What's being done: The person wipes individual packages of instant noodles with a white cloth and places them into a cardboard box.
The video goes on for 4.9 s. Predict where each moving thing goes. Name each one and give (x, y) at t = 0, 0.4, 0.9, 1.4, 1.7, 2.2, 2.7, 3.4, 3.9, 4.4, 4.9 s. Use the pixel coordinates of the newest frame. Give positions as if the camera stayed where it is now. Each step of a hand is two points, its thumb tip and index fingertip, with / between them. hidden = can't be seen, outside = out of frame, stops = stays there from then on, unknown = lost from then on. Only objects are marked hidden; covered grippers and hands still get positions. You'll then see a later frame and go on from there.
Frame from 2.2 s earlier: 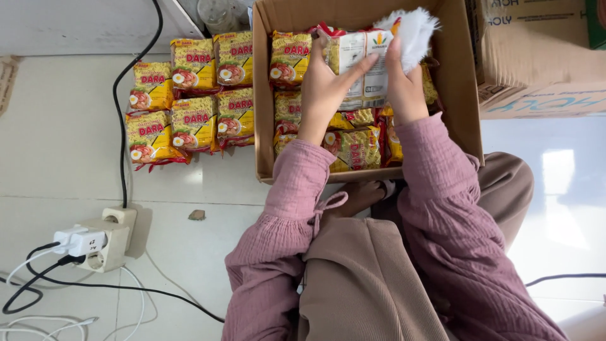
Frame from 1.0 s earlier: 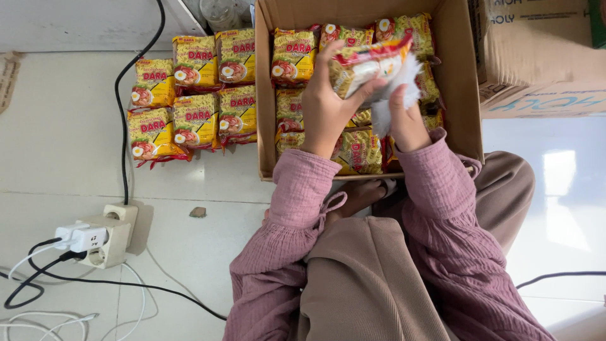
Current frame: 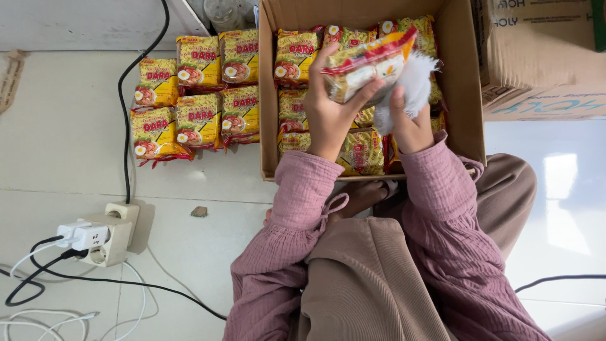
yellow instant noodle packet: (369, 66) (332, 69) (347, 66) (367, 71) (352, 63) (377, 71) (339, 63) (344, 62) (388, 86) (350, 73) (391, 101)
white fluffy cloth: (411, 85) (390, 86) (442, 79) (422, 78) (410, 81) (442, 81) (382, 90) (392, 88) (442, 83) (377, 104) (447, 83)
left hand: (378, 86)/(336, 49) (320, 56)/(287, 67) (336, 61)/(329, 63) (368, 77)/(350, 63) (352, 71)/(332, 51) (379, 114)/(368, 109) (338, 55)/(331, 61) (345, 77)/(327, 54) (399, 126)/(383, 62) (335, 79)/(344, 69) (379, 118)/(378, 81)
right hand: (395, 91)/(390, 65) (378, 98)/(380, 103) (415, 79)/(419, 75) (404, 87)/(396, 78) (393, 92)/(384, 94) (424, 78)/(439, 61) (380, 96)/(384, 71) (378, 100)/(376, 94) (429, 83)/(426, 73) (363, 101)/(365, 73) (427, 81)/(439, 56)

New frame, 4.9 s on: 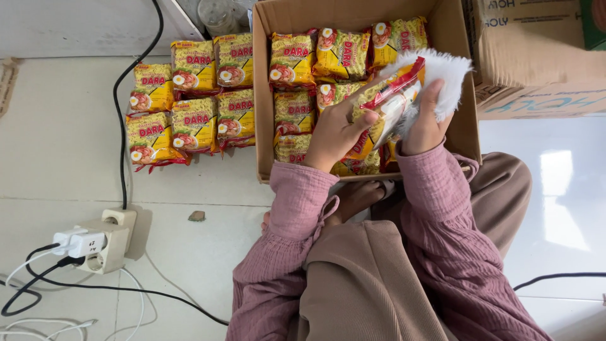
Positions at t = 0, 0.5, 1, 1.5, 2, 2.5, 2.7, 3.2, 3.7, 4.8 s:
yellow instant noodle packet: (386, 102) (349, 96) (367, 105) (366, 107) (384, 101) (374, 101) (381, 105) (329, 75) (389, 102) (366, 87)
white fluffy cloth: (441, 83) (372, 104) (413, 87) (413, 84) (437, 82) (426, 86) (435, 82) (416, 86) (431, 81) (409, 95)
left hand: (375, 119)/(373, 83) (353, 95)/(351, 75) (367, 107)/(363, 80) (366, 106)/(365, 82) (369, 120)/(372, 77) (351, 97)/(353, 118) (361, 106)/(354, 125) (286, 87)/(293, 88) (398, 152)/(369, 69) (385, 101)/(348, 60)
right hand: (421, 82)/(433, 57) (366, 130)/(377, 74) (395, 103)/(403, 71) (409, 95)/(427, 61) (417, 77)/(423, 58) (413, 79)/(401, 67) (425, 78)/(423, 60) (422, 78)/(395, 84) (432, 95)/(383, 65) (404, 113)/(405, 79)

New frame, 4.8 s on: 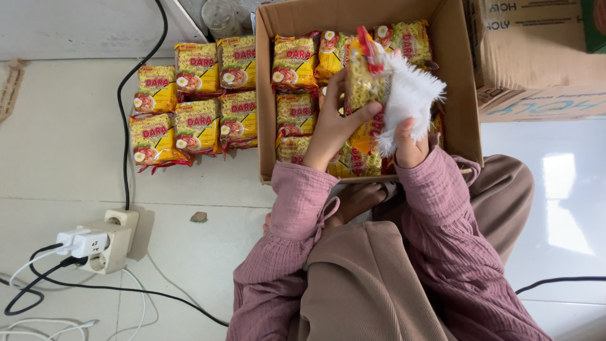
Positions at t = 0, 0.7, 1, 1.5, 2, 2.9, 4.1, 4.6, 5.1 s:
yellow instant noodle packet: (366, 90) (372, 94) (387, 107) (389, 101) (383, 93) (340, 89) (380, 122) (335, 85) (334, 87)
white fluffy cloth: (409, 99) (426, 102) (434, 101) (436, 80) (424, 85) (387, 112) (431, 93) (364, 114) (384, 102)
left hand: (385, 104)/(349, 63) (393, 125)/(353, 69) (398, 152)/(377, 79) (400, 152)/(371, 74) (394, 137)/(362, 69) (343, 93)/(330, 66) (391, 118)/(387, 114) (337, 67)/(344, 72) (311, 81)/(343, 64)
right hand: (404, 115)/(405, 82) (445, 107)/(425, 76) (441, 107)/(421, 79) (421, 99)/(413, 71) (407, 97)/(406, 68) (372, 113)/(362, 82) (417, 101)/(432, 75) (362, 129)/(348, 104) (403, 102)/(389, 62)

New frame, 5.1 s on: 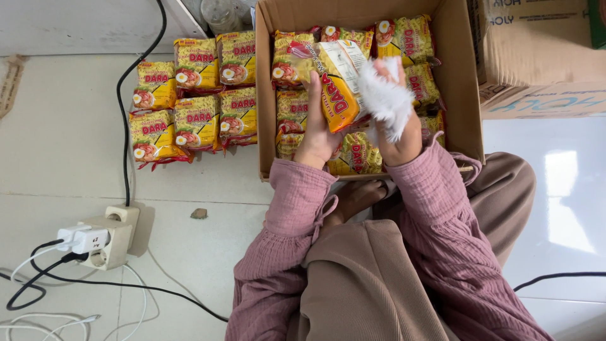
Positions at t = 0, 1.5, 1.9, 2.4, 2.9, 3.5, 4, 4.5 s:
yellow instant noodle packet: (336, 83) (323, 79) (329, 79) (343, 78) (364, 80) (374, 80) (377, 92) (386, 103)
white fluffy cloth: (386, 99) (380, 112) (384, 121) (408, 84) (412, 91) (414, 90) (435, 85) (446, 80)
left hand: (313, 78)/(345, 60) (318, 73)/(342, 75) (337, 89)/(330, 83) (383, 111)/(325, 58) (387, 126)/(338, 65) (340, 91)/(339, 53) (383, 120)/(344, 66) (370, 113)/(351, 77)
right hand: (406, 98)/(392, 57) (372, 99)/(375, 95) (362, 116)/(372, 103) (400, 95)/(389, 103) (403, 111)/(412, 86) (398, 96)/(394, 118) (409, 83)/(410, 79) (450, 86)/(454, 63)

